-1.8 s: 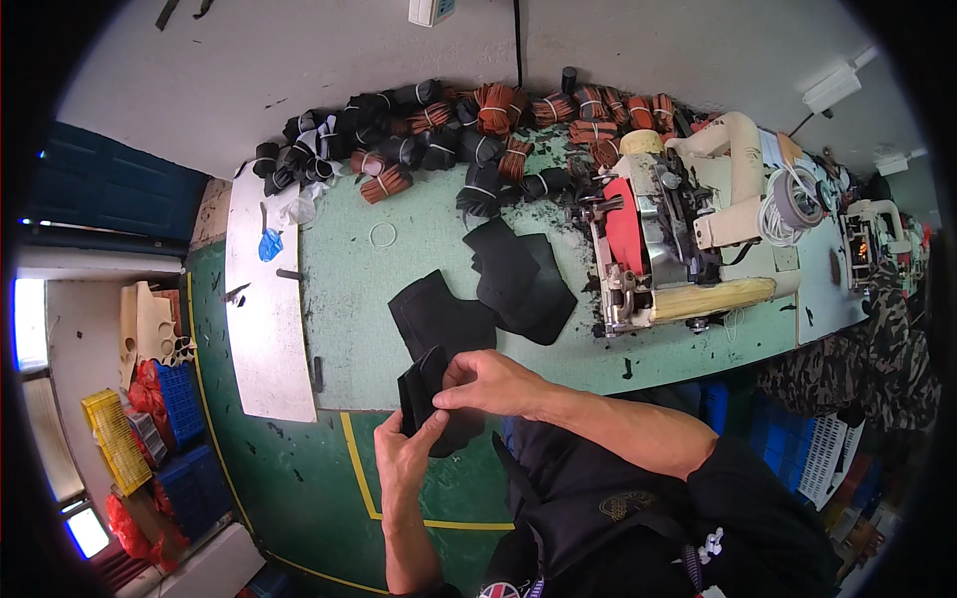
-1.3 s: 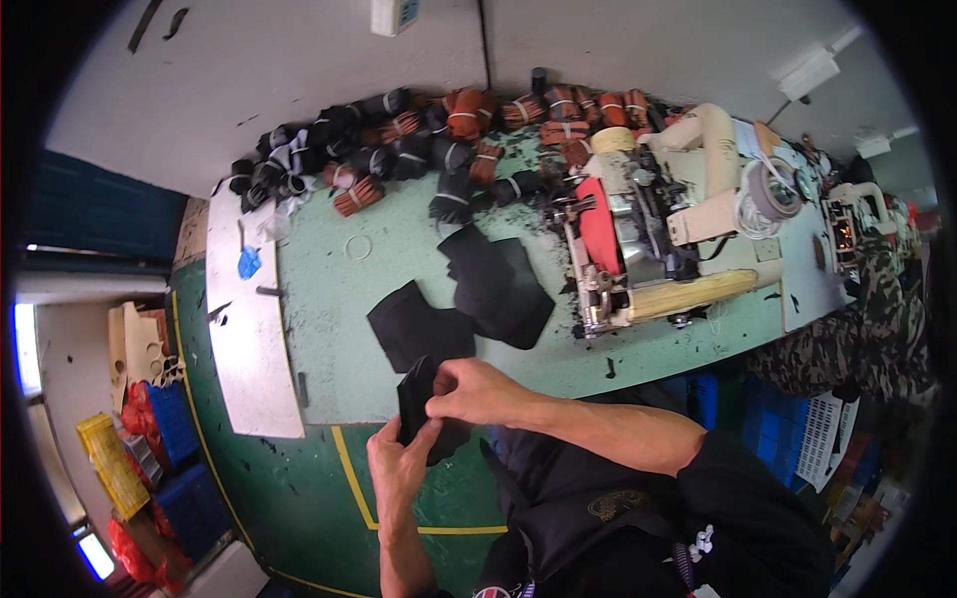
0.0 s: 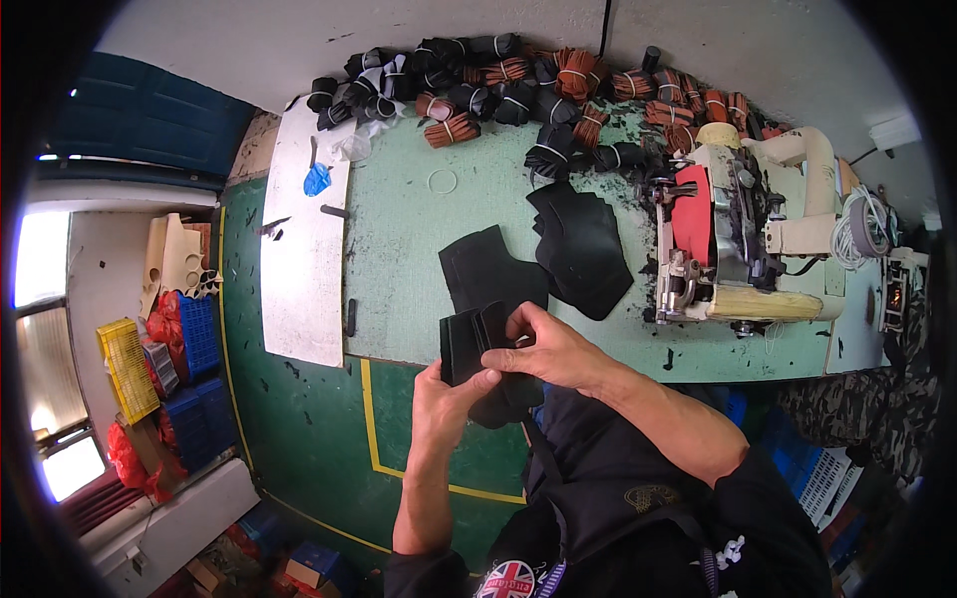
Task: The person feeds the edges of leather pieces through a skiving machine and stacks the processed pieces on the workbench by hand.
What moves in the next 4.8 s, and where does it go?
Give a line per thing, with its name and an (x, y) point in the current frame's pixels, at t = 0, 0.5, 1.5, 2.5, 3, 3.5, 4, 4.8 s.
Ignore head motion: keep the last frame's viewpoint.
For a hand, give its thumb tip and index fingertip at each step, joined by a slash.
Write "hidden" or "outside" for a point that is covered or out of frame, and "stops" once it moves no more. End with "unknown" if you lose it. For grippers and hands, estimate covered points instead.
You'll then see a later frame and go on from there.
small stack of black leather pieces: (481, 359) (457, 357) (491, 352) (487, 354) (498, 269) (491, 268) (480, 257) (480, 257)
large stack of black leather pieces: (580, 250) (580, 250) (580, 250) (580, 250) (580, 250) (569, 247) (652, 346) (697, 494)
left hand: (494, 369)/(483, 350) (449, 363)/(445, 351) (488, 371)/(481, 352) (472, 373)/(478, 375) (492, 289)/(447, 261) (485, 296)/(447, 255) (517, 353)/(491, 262) (711, 492)/(684, 406)
right hand: (486, 357)/(509, 336) (480, 321)/(498, 299) (487, 354)/(497, 348) (522, 348)/(527, 336) (598, 251)/(624, 225) (580, 250)/(595, 228) (652, 351)/(615, 299) (679, 471)/(631, 450)

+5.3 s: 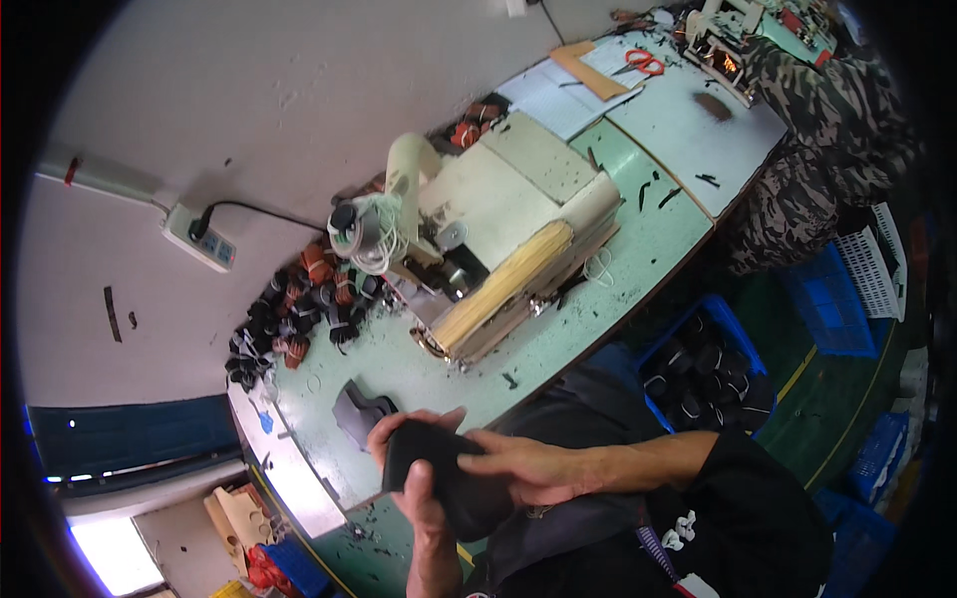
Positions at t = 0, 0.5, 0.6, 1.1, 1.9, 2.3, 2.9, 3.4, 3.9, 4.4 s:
large stack of black leather pieces: (446, 475) (470, 389) (468, 394) (436, 381) (449, 343) (458, 324) (459, 328) (457, 327) (456, 325) (466, 313)
left hand: (406, 484)/(383, 426) (374, 404)/(370, 374) (351, 391)/(365, 391) (386, 364)/(394, 346) (438, 317)/(430, 319) (433, 319)/(436, 318) (435, 319)/(430, 320) (432, 315)/(430, 318) (437, 320)/(431, 314) (438, 309)/(431, 310)
right hand: (464, 457)/(445, 451) (481, 399)/(479, 369) (489, 395)/(486, 363) (484, 393)/(478, 362) (492, 350)/(484, 337) (498, 346)/(496, 324) (494, 351)/(496, 329) (491, 349)/(493, 326) (494, 344)/(499, 318) (501, 341)/(506, 316)

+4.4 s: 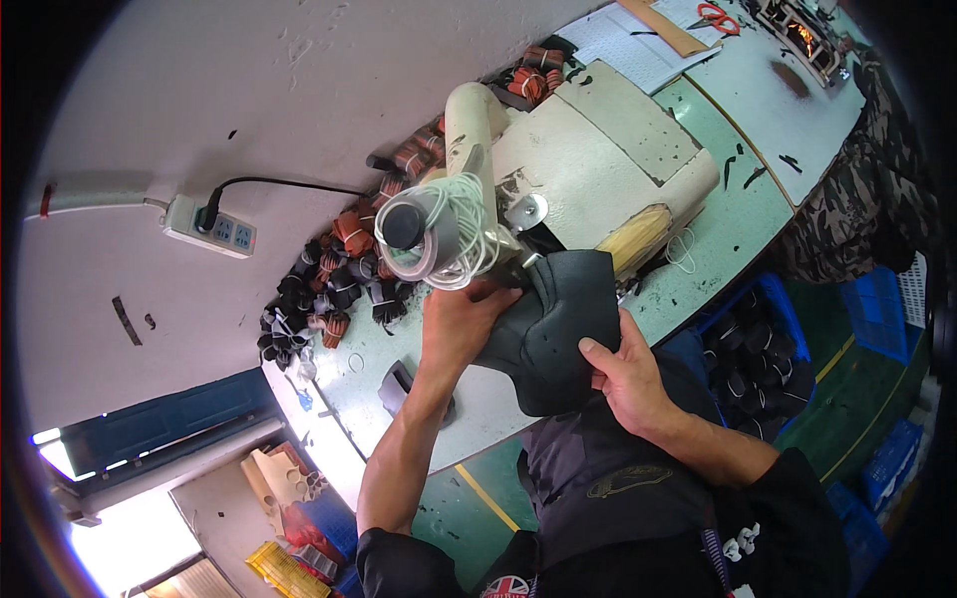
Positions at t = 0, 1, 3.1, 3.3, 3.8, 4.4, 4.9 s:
large stack of black leather pieces: (553, 330) (558, 324) (580, 500) (587, 490) (563, 432) (543, 350) (559, 328)
left hand: (501, 299)/(490, 297) (496, 311)/(490, 305) (547, 509)/(560, 481) (547, 495)/(552, 475) (526, 417)/(520, 398) (504, 324)/(496, 315) (509, 314)/(510, 306)
right hand: (579, 343)/(581, 309) (591, 338)/(591, 302) (587, 485)/(573, 470) (590, 491)/(577, 474) (588, 440)/(584, 378) (581, 343)/(581, 313) (605, 321)/(595, 310)

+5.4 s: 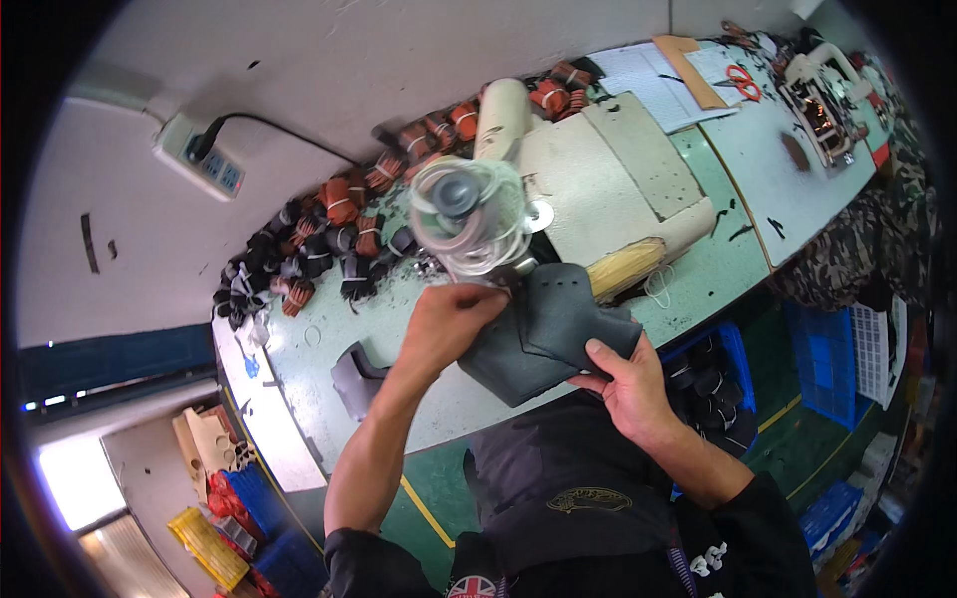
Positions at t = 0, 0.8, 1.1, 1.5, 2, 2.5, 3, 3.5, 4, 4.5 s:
large stack of black leather pieces: (546, 333) (546, 332) (536, 336) (553, 331) (553, 331) (552, 328) (558, 318) (528, 404) (534, 375) (481, 370)
left hand: (499, 307)/(493, 302) (499, 304)/(486, 298) (496, 309)/(483, 301) (495, 316)/(485, 298) (496, 311)/(489, 305) (488, 314)/(476, 307) (490, 311)/(481, 300) (529, 394)/(525, 340) (516, 396)/(502, 336) (483, 322)/(478, 314)
right hand: (593, 340)/(595, 317) (595, 347)/(601, 320) (591, 349)/(600, 323) (602, 348)/(612, 321) (605, 353)/(613, 324) (608, 351)/(608, 321) (608, 349)/(607, 318) (583, 464)/(565, 424) (527, 406)/(534, 357) (574, 320)/(569, 303)

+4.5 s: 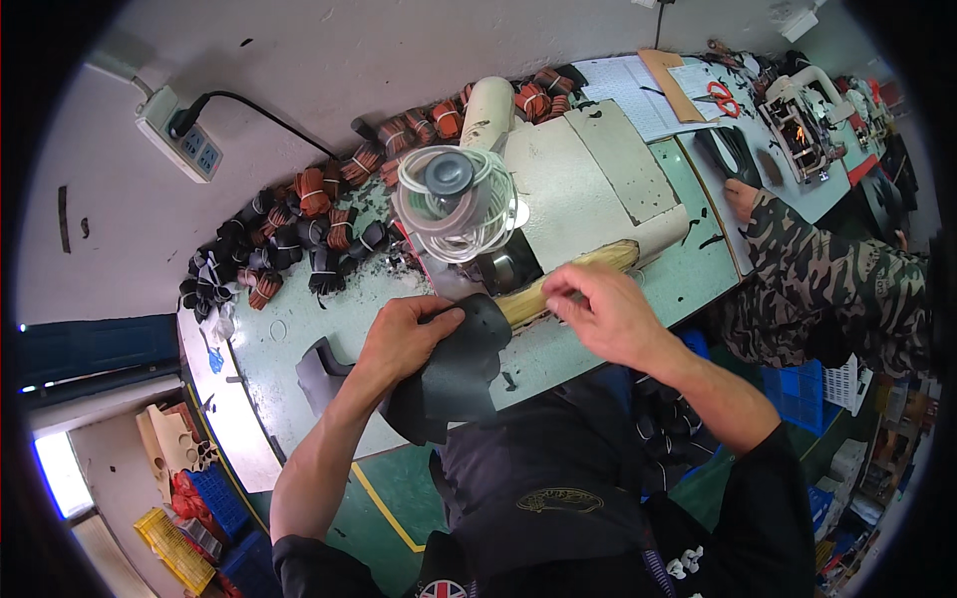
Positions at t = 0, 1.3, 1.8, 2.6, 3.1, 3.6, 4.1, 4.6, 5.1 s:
large stack of black leather pieces: (453, 366) (492, 331) (531, 311) (483, 342) (482, 337) (484, 337) (489, 327) (496, 326) (496, 325)
left hand: (457, 317)/(451, 310) (476, 296)/(465, 291) (479, 436)/(474, 421) (474, 313)/(470, 303) (468, 311)/(457, 302) (463, 321)/(458, 301) (470, 311)/(459, 299) (480, 310)/(475, 297) (473, 304)/(467, 295)
right hand: (550, 317)/(546, 300) (574, 291)/(553, 278) (548, 299)/(531, 280) (565, 290)/(538, 265) (565, 287)/(542, 266) (570, 291)/(543, 264) (569, 289)/(538, 276) (578, 292)/(542, 280) (578, 294)/(549, 282)

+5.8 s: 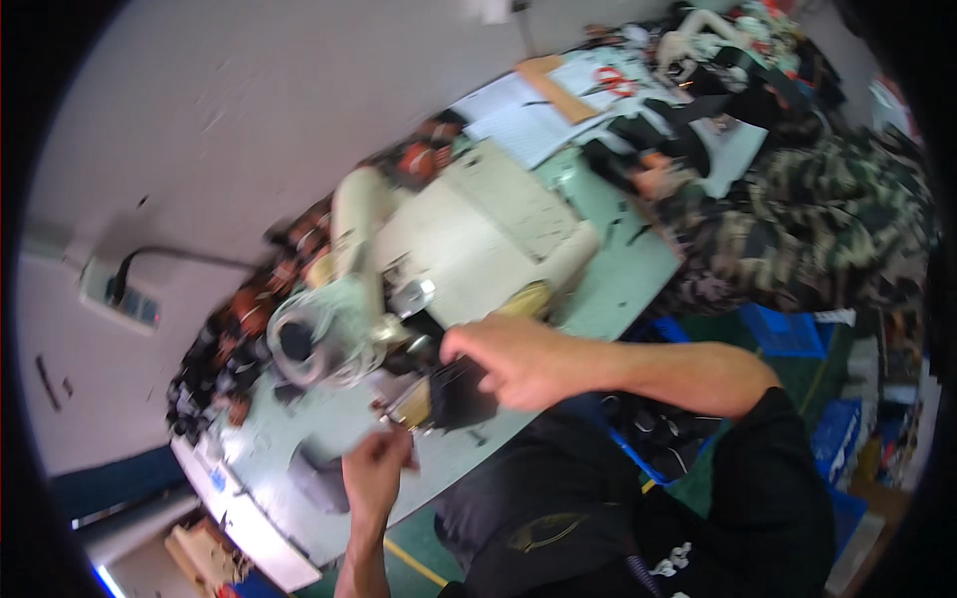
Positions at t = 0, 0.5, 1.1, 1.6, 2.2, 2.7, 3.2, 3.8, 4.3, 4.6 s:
large stack of black leather pieces: (462, 392) (448, 506) (482, 536) (409, 444) (401, 416) (379, 430) (397, 433) (404, 429) (393, 419) (439, 506)
black leather piece: hidden hidden hidden hidden (437, 346) (459, 250) (459, 250) hidden hidden hidden
black leather piece: hidden hidden hidden hidden hidden hidden (478, 272) (464, 231) hidden hidden
black leather piece: hidden hidden hidden hidden hidden hidden hidden (458, 341) (459, 244) hidden
left hand: (415, 443)/(415, 440) (443, 524)/(440, 497) (478, 550)/(473, 518) (407, 422)/(402, 404) (409, 378)/(405, 332) (385, 396)/(384, 381) (398, 402)/(399, 396) (413, 388)/(407, 353) (397, 382)/(395, 360) (448, 460)/(452, 459)
right hand: (491, 386)/(463, 362) (485, 503)/(467, 448) (498, 545)/(477, 512) (436, 411)/(442, 405) (461, 353)/(447, 296) (481, 352)/(472, 327) (496, 306)/(482, 288) (463, 328)/(452, 289) (454, 365)/(440, 327) (495, 315)/(475, 292)

